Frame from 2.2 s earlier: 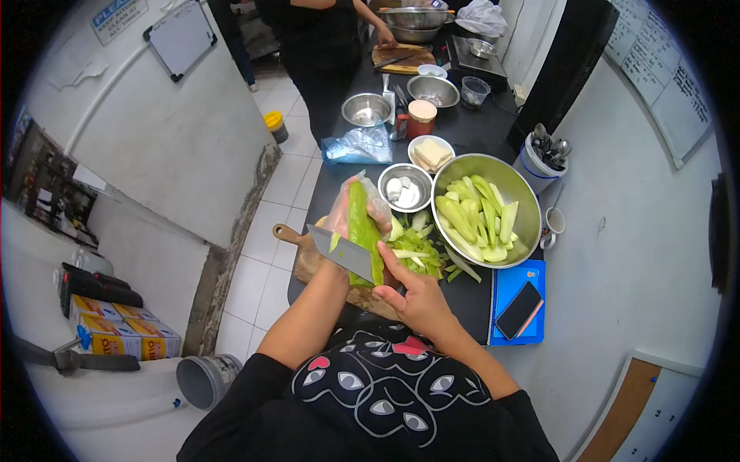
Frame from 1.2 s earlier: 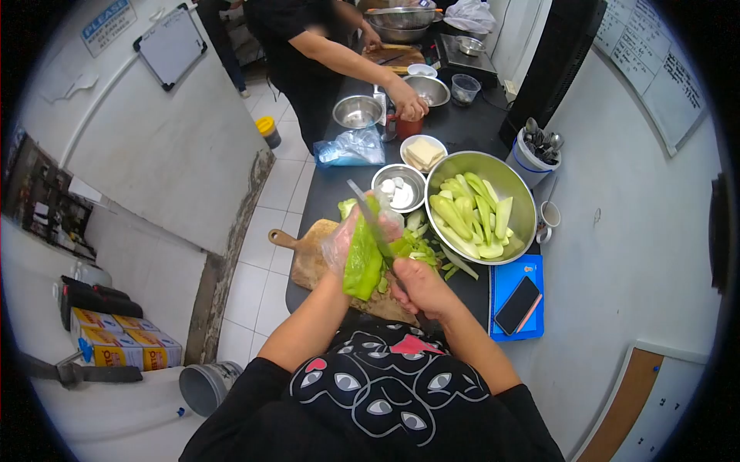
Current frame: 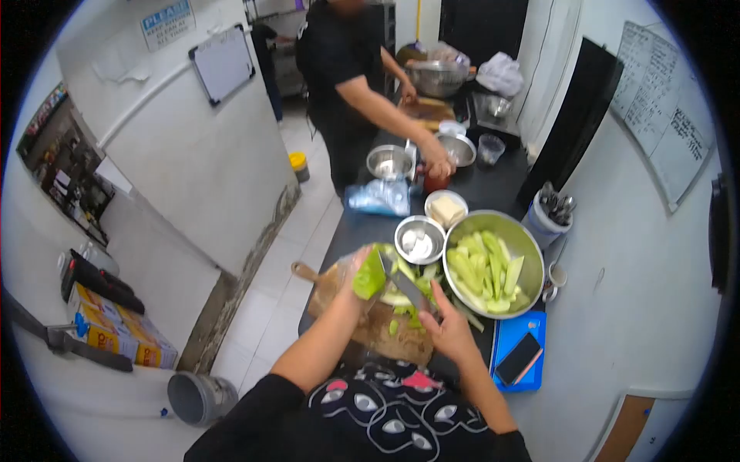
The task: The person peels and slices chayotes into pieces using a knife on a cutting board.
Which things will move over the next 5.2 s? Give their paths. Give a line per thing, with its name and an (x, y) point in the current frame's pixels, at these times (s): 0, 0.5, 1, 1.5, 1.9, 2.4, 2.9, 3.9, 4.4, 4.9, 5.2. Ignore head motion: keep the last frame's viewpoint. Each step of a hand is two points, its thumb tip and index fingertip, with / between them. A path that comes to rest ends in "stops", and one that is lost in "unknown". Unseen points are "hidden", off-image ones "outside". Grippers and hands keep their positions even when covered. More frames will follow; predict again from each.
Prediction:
kitchen knife: (410, 291) (369, 308) (372, 305) (374, 304) (375, 302) (378, 293) (371, 302) (387, 292) (382, 299) (390, 277) (398, 267)
green chayote half: (370, 275) (385, 277) (387, 277) (388, 280) (392, 277) (389, 270) (389, 273) (391, 280) (385, 273) (400, 291) (403, 297)
left hand: (373, 249)/(381, 251) (383, 243)/(389, 253) (382, 247)/(389, 254) (382, 249)/(390, 257) (384, 247)/(392, 254) (373, 239)/(380, 237) (384, 236)/(390, 233) (387, 233)/(395, 232) (376, 229)/(390, 231) (397, 247)/(404, 241) (402, 251)/(412, 249)
right hand: (420, 315)/(436, 280) (388, 334)/(399, 289) (387, 331)/(403, 286) (389, 330)/(407, 282) (390, 329)/(408, 283) (393, 327)/(407, 283) (389, 334)/(401, 289) (405, 325)/(409, 288) (403, 330)/(405, 295) (405, 312)/(413, 275) (412, 298)/(421, 265)

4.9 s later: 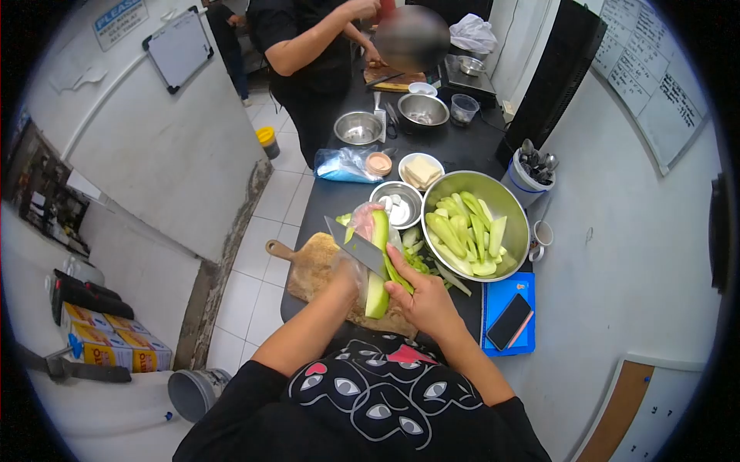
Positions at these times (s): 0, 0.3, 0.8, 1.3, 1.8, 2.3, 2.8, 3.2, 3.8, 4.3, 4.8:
kitchen knife: (364, 251) (373, 239) (398, 218) (362, 286) (347, 275) (351, 260) (356, 255) (364, 269) (372, 278) (372, 271) (371, 266)
green chayote half: (378, 263) (382, 271) (373, 268) (339, 236) (356, 247) (364, 257) (364, 257) (358, 249) (354, 255) (357, 260) (361, 259)
left hand: (371, 217)/(377, 210) (376, 221)/(387, 218) (367, 219)/(390, 221) (324, 197)/(341, 194) (345, 205)/(360, 200) (354, 213)/(369, 209) (350, 211)/(364, 208) (345, 208)/(359, 196) (354, 211)/(371, 201) (358, 213)/(372, 206) (346, 209)/(362, 201)
right hand: (384, 287)/(390, 247) (391, 272)/(398, 234) (409, 254)/(409, 233) (386, 312)/(386, 277) (373, 303)/(376, 260) (373, 291)/(376, 252) (374, 286)/(376, 251) (391, 299)/(389, 268) (399, 306)/(400, 272) (397, 300)/(400, 264) (398, 296)/(401, 260)

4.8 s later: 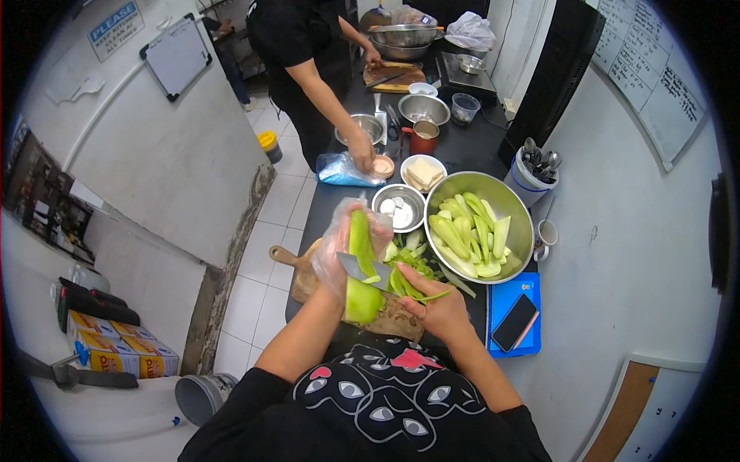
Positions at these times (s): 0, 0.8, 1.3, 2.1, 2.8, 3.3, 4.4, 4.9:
kitchen knife: (372, 273) (376, 280) (383, 270) (405, 258) (384, 288) (376, 285) (378, 298) (377, 297)
green chayote half: (362, 267) (363, 269) (364, 270) (370, 273) (362, 270) (371, 281) (345, 245) (345, 245)
left hand: (345, 216)/(361, 208) (348, 218)/(362, 210) (349, 216)/(364, 213) (359, 230)/(377, 220) (363, 223)/(373, 219) (366, 226)/(375, 225) (317, 205)/(329, 203) (316, 206)/(327, 201)
right hand: (400, 301)/(403, 266) (405, 309)/(405, 275) (405, 300)/(408, 266) (409, 270)/(410, 279) (411, 308)/(409, 282) (408, 308)/(406, 281) (406, 322)/(405, 290) (406, 325)/(406, 291)

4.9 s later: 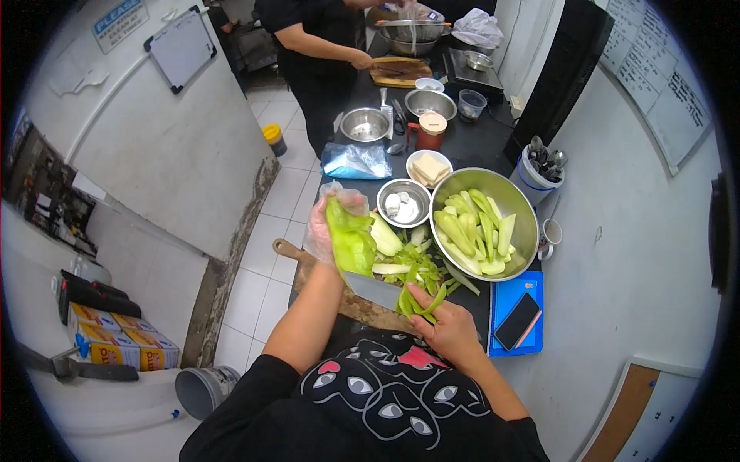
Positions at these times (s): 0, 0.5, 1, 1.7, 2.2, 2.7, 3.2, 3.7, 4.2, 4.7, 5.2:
kitchen knife: (382, 292) (362, 281) (362, 271) (397, 290) (403, 293) stops
green chayote half: (350, 239) (365, 249) (351, 253) (326, 264) (329, 259) (328, 266) (328, 269) (332, 268) (330, 275) stops
pale green chayote piece: (457, 204) (457, 204) (457, 204) (457, 204) (457, 204) (457, 200) (471, 164) (474, 152) (470, 153) (470, 161) (475, 196)
left hand: (322, 199)/(334, 194) (338, 205)/(348, 205) (330, 213)/(345, 210) (308, 229)/(325, 232) (311, 225)/(321, 226) (308, 229)/(319, 232) (312, 239)/(318, 239) (313, 239)/(327, 238) (312, 243)/(324, 243) (317, 245)/(328, 244) (312, 246)/(332, 241)
right hand: (411, 321)/(412, 286) (403, 311)/(402, 276) (397, 301)/(401, 273) (434, 283)/(437, 269) (474, 211)/(477, 205) (460, 210)/(467, 199) (471, 173)/(481, 163) (474, 162)/(483, 154) (475, 163)/(484, 152) (470, 169)/(480, 162) (481, 199)/(487, 184)

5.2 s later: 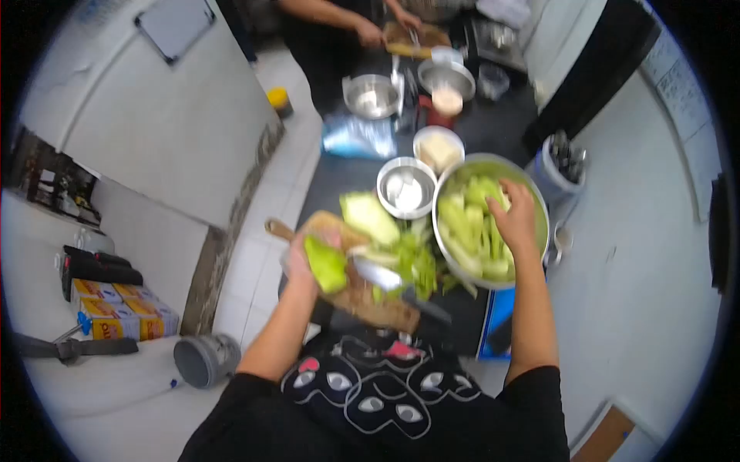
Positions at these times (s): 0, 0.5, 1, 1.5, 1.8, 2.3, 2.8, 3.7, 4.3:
kitchen knife: (395, 286) (391, 283) (418, 305) (380, 294) (379, 293) (374, 289) (365, 291) (357, 265) (370, 297)
green chayote half: (325, 263) (320, 261) (314, 252) (344, 239) (349, 238) (344, 246) (340, 241) (361, 282) (345, 267)
left hand: (301, 234)/(323, 228) (310, 234)/(325, 232) (299, 211)/(313, 204) (323, 195)/(338, 187) (330, 193)/(346, 184) (326, 198)/(345, 191) (316, 196)/(331, 190) (351, 226)/(369, 221) (347, 211)/(360, 211)
right hand: (492, 201)/(501, 184) (422, 317)/(426, 295) (417, 322)/(419, 297) (409, 336)/(413, 310) (408, 329)/(415, 304) (401, 327)/(409, 298) (392, 328)/(397, 299) (389, 307)/(394, 279) (399, 327)/(400, 300)

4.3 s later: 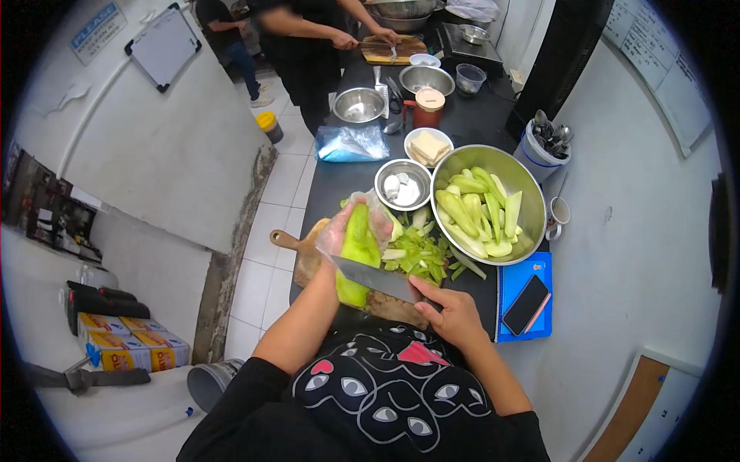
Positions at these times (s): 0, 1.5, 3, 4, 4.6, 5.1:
kitchen knife: (384, 282) (386, 276) (393, 284) (385, 266) (385, 277) (383, 261)
green chayote half: (356, 255) (352, 265) (348, 262) (344, 266) (340, 271) (351, 260)
left hand: (352, 202)/(365, 200) (347, 211)/(368, 205) (336, 202)/(359, 202) (331, 208)/(358, 197) (331, 208)/(347, 209) (328, 200)/(341, 202)
right hand: (416, 307)/(413, 280) (414, 300)/(413, 272) (425, 306)/(420, 285) (407, 291)/(397, 285) (413, 300)/(416, 273) (409, 285)/(404, 270)

